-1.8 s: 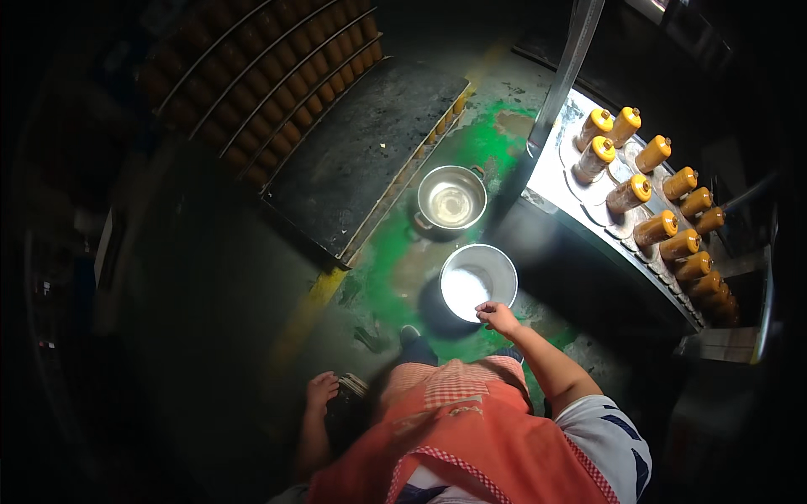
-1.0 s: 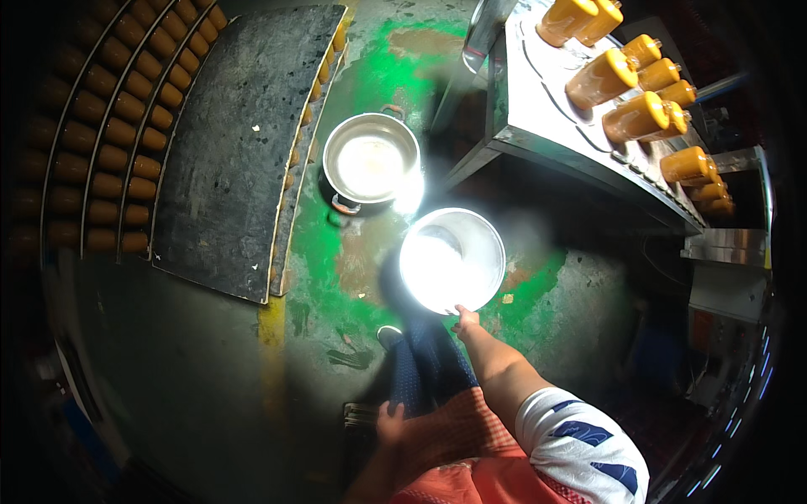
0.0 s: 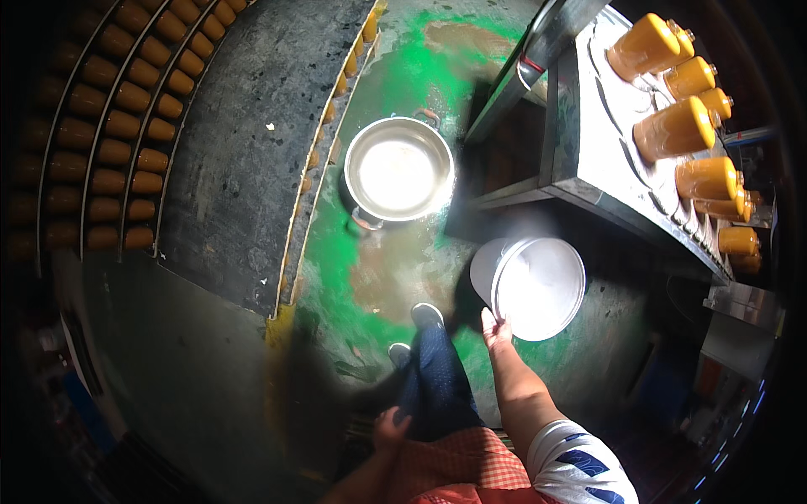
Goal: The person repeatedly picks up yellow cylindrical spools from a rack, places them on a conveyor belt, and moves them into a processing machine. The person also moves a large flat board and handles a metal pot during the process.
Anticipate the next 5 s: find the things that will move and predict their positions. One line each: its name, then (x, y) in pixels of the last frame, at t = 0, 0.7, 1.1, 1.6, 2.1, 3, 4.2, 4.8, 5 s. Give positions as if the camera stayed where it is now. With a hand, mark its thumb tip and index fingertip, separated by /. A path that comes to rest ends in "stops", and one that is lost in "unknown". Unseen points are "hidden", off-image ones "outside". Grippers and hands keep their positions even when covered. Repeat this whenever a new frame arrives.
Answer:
white plastic bucket: (532, 287) (524, 264) stops
two-handled metal pot: (398, 169) (398, 169) (405, 157) (410, 114) (414, 71) (432, 99) stops
large dark flat board: (256, 151) (256, 151) (256, 151) (256, 151) (256, 151) (186, 129) (237, 411) outside outside
left hand: (408, 418)/(395, 407) (264, 243)/(254, 230) (263, 184)/(259, 176) (269, 163)/(265, 158) (282, 147)/(279, 146) (151, 244)/(159, 245) (261, 500)/(266, 494) outside outside
right hand: (509, 313)/(493, 310) (310, 170)/(314, 186) (328, 144)/(328, 144) (339, 87)/(348, 87) (351, 64)/(358, 62) (242, 84)/(250, 90) (303, 341)/(304, 345) (389, 478)/(388, 476) outside

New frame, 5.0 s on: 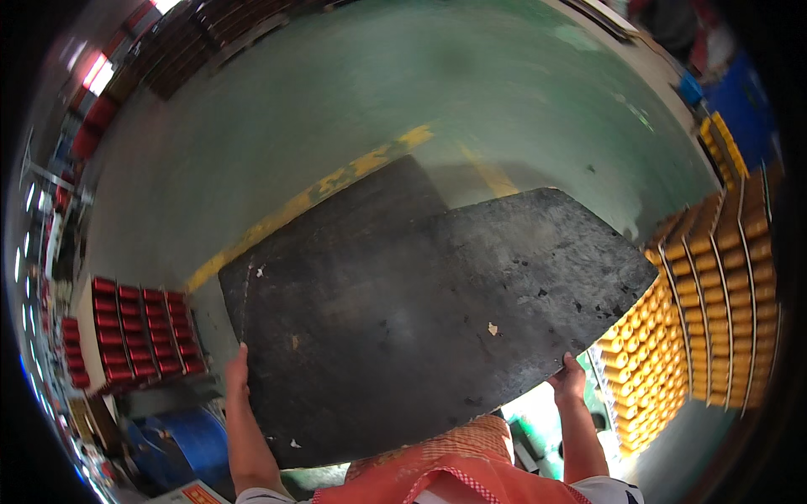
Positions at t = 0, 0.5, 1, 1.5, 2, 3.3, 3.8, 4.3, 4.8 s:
large dark flat board: (422, 328) (362, 284) (377, 289) (378, 287) (374, 282) hidden hidden hidden hidden
left hand: (240, 346)/(241, 357) (269, 369)/(256, 380) (354, 340)/(365, 353) (330, 327)/(341, 329) (322, 315)/(336, 324) (564, 270)/(563, 268) (605, 288)/(613, 284) (599, 290)/(605, 291) (597, 293)/(603, 291)
right hand: (567, 352)/(556, 348) (421, 335)/(420, 340) (436, 295)/(437, 306) (432, 286)/(426, 290) (420, 286)/(420, 289) (586, 371)/(583, 370) (609, 350)/(614, 351) (615, 323)/(626, 317) (618, 321)/(628, 314)

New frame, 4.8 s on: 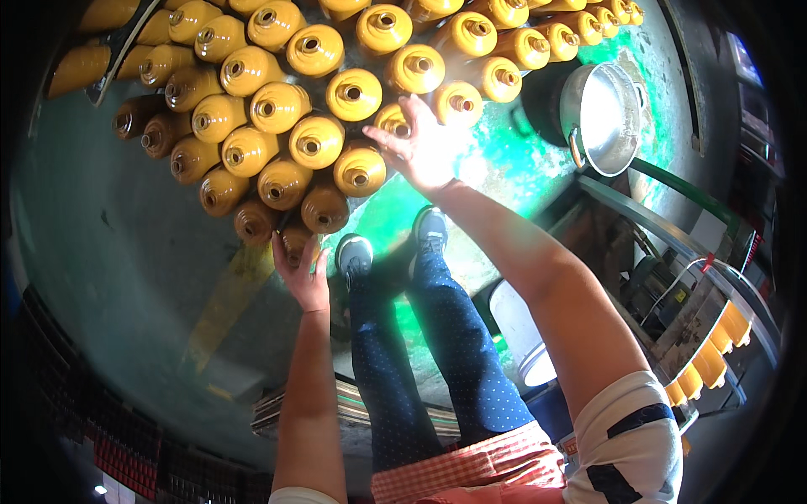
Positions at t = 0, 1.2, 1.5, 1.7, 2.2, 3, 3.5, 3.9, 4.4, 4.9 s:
yellow cylindrical bottle: (296, 243) (628, 479) (627, 441) (624, 408) (644, 399) (663, 413) (669, 415) (676, 397) (654, 378) (633, 422)
yellow cylindrical bottle: (395, 123) (627, 460) (603, 436) (586, 431) (601, 444) (602, 430) (618, 440) (624, 444) stops
left hand: (325, 251)/(313, 236) outside/(683, 486) (666, 450)/(658, 443) (644, 422)/(638, 425) (648, 422)/(642, 426) (665, 438)/(655, 443) (664, 454)/(656, 446) (672, 442)/(665, 433) (653, 427)/(648, 414) (647, 457)/(641, 452)
right hand: (392, 150)/(370, 127) (631, 486)/(642, 465) (609, 457)/(615, 442) (601, 442)/(605, 429) (610, 448)/(623, 441) (615, 439)/(621, 431) (625, 452)/(633, 448) (632, 455)/(643, 451) (633, 464)/(638, 462) (630, 466)/(635, 459)

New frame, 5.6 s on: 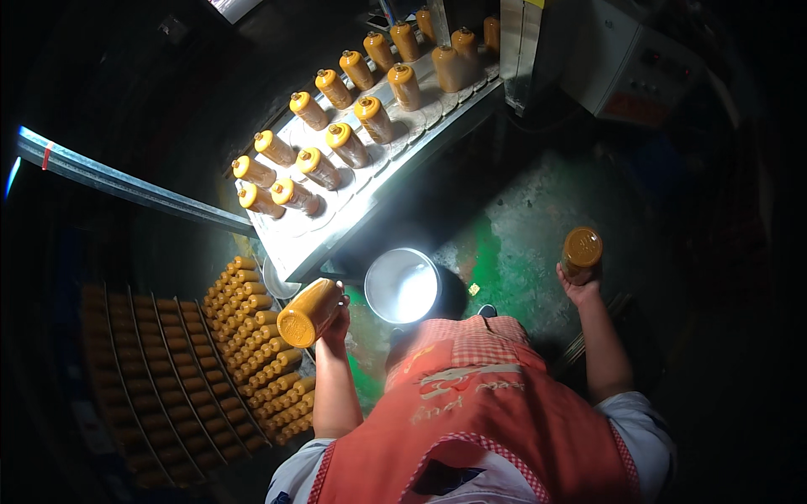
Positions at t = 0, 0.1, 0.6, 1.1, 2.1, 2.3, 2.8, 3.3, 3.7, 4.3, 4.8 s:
yellow cylindrical bottle: (310, 312) (319, 309) (293, 277) (354, 52) (400, 71) stops
yellow cylindrical bottle: (581, 253) (593, 261) (581, 241) (545, 143) (566, 118) (566, 132) (563, 90) (501, 73) (472, 94) (492, 81) (460, 78)
left hand: (310, 300)/(326, 284) (316, 299)/(330, 287) (262, 255)/(286, 243) (343, 37)/(338, 24) (484, 27)/(481, 24) (486, 25)/(484, 23) (484, 21)/(486, 22) (397, 171)/(399, 169) (354, 169)/(346, 168) (389, 98)/(382, 96) (393, 94)/(376, 84)
right hand: (596, 254)/(571, 253) (601, 263)/(577, 260) (605, 248)/(582, 246) (586, 168)/(575, 173) (603, 185)/(595, 177) (594, 193)/(586, 183) (597, 139)/(587, 134) (520, 101)/(506, 110) (492, 115)/(480, 127) (536, 102)/(523, 108) (508, 92)/(495, 99)

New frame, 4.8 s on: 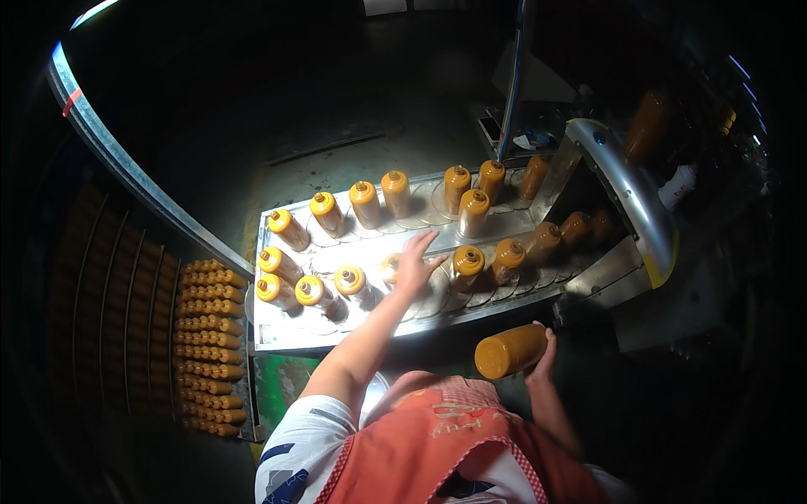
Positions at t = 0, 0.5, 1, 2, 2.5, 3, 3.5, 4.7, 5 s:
yellow cylindrical bottle: (511, 352) (493, 334) (508, 335) (355, 123) (322, 139) (324, 162) (324, 162) hidden hidden
left hand: (443, 258)/(432, 234) (388, 272)/(382, 261) (376, 191)/(370, 177) (370, 184)/(367, 169) (325, 187)/(320, 180) (355, 264)/(367, 242) (405, 271)/(410, 254) (394, 305)/(399, 295) (379, 439)/(380, 433)
right hand: (552, 330)/(536, 323) (544, 322)/(528, 316) (567, 338)/(555, 327) (430, 158)/(433, 144) (345, 181)/(342, 172) (400, 234)/(402, 217) (440, 249)/(447, 236) (474, 344)/(474, 338) (437, 404)/(433, 400)

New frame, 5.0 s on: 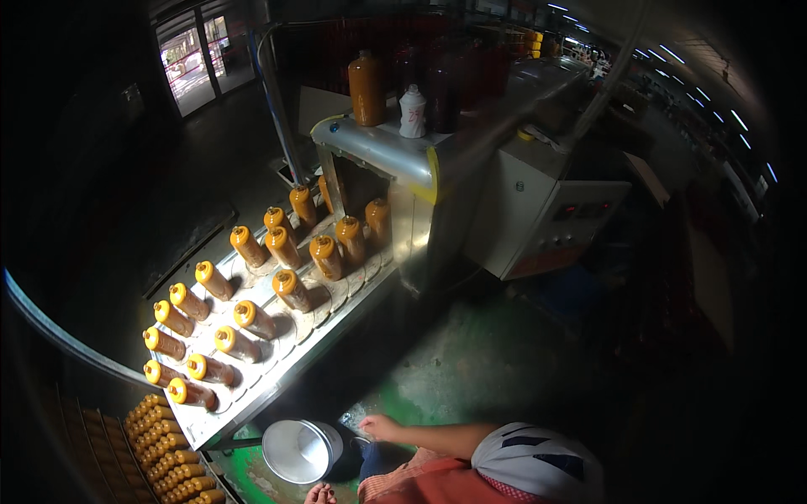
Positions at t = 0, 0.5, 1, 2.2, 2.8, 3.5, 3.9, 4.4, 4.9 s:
yellow cylindrical bottle: hidden hidden outside outside outside outside outside (215, 480) (212, 448)
yellow cylindrical bottle: hidden hidden outside outside outside outside outside (286, 477) (288, 465)
left hand: (325, 481)/(324, 477) outside outside outside outside outside outside (190, 481)/(199, 481) (193, 462)/(193, 463)
right hand: (361, 429)/(357, 427) (361, 497)/(357, 494) outside outside outside outside outside (262, 494)/(244, 489) (260, 480)/(240, 472)

